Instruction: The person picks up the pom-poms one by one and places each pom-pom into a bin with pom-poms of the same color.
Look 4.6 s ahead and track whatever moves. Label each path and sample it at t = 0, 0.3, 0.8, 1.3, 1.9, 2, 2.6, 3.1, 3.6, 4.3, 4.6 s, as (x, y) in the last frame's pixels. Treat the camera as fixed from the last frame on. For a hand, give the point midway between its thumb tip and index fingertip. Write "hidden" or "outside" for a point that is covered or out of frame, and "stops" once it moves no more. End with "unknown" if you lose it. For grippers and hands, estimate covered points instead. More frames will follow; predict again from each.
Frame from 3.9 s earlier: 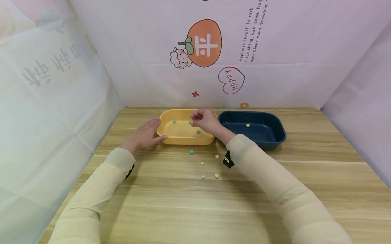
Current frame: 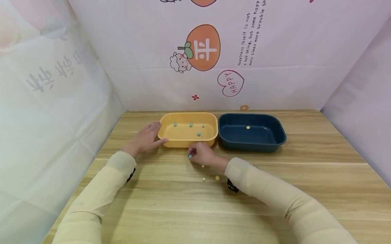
teal pom-pom: (190, 157) (189, 157) (188, 156) (189, 154) (192, 140) (192, 138) (193, 127) (190, 122) (190, 120) (189, 136) (189, 136)
right hand: (193, 158) (192, 159) (191, 157) (192, 155) (194, 141) (195, 139) (196, 128) (193, 123) stops

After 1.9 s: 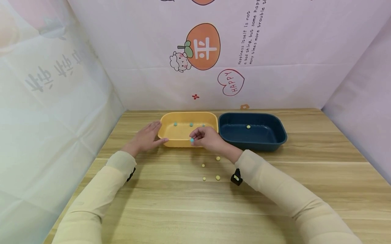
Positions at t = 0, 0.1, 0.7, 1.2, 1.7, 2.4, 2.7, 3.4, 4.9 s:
teal pom-pom: (192, 140) (192, 138) (193, 127) (190, 122) (190, 120) (189, 136) stops
right hand: (195, 141) (195, 139) (196, 128) (193, 123) (194, 121) (193, 122) (194, 122) (196, 121) (219, 150)

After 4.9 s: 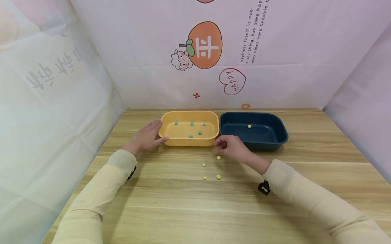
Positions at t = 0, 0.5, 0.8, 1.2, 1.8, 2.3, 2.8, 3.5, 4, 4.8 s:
yellow pom-pom: (219, 157) (219, 157) (218, 158) (218, 158) (218, 158) (217, 158) (218, 155) (220, 149) (220, 149) (231, 136)
right hand: (220, 150) (221, 158) (221, 159) (221, 159) (221, 159) (220, 159) (221, 156) (224, 150) (224, 150) (234, 138)

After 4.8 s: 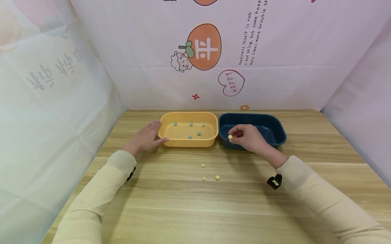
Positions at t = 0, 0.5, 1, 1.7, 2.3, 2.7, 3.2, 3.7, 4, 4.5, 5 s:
yellow pom-pom: (230, 137) (238, 128) (240, 127) (234, 134) stops
right hand: (233, 138) (241, 129) (243, 128) (245, 127) (252, 124) (260, 122) (275, 123) (279, 129) (281, 132) stops

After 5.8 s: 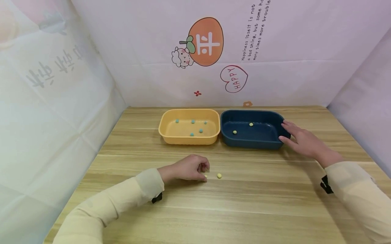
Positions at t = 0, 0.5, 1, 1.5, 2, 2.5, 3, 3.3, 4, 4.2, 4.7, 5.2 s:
small yellow pom-pom: (206, 176) (206, 176) (206, 176) (206, 176) (206, 176) (210, 168) (216, 153) (224, 142) (239, 126) (238, 126) (235, 138) hidden
left hand: (211, 175) (211, 176) (211, 177) (210, 177) (210, 176) (213, 169) (220, 153) (229, 143) (243, 126) (243, 126) (242, 124) (239, 126)

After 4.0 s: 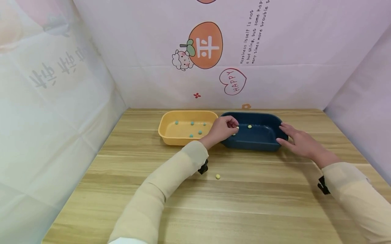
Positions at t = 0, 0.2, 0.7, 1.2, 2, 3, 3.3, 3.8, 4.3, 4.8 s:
small yellow pom-pom: (238, 127) (236, 127) (234, 139) hidden hidden hidden hidden hidden hidden hidden
left hand: (242, 128) (241, 127) (240, 126) (238, 127) (222, 141) (210, 159) (210, 163) stops

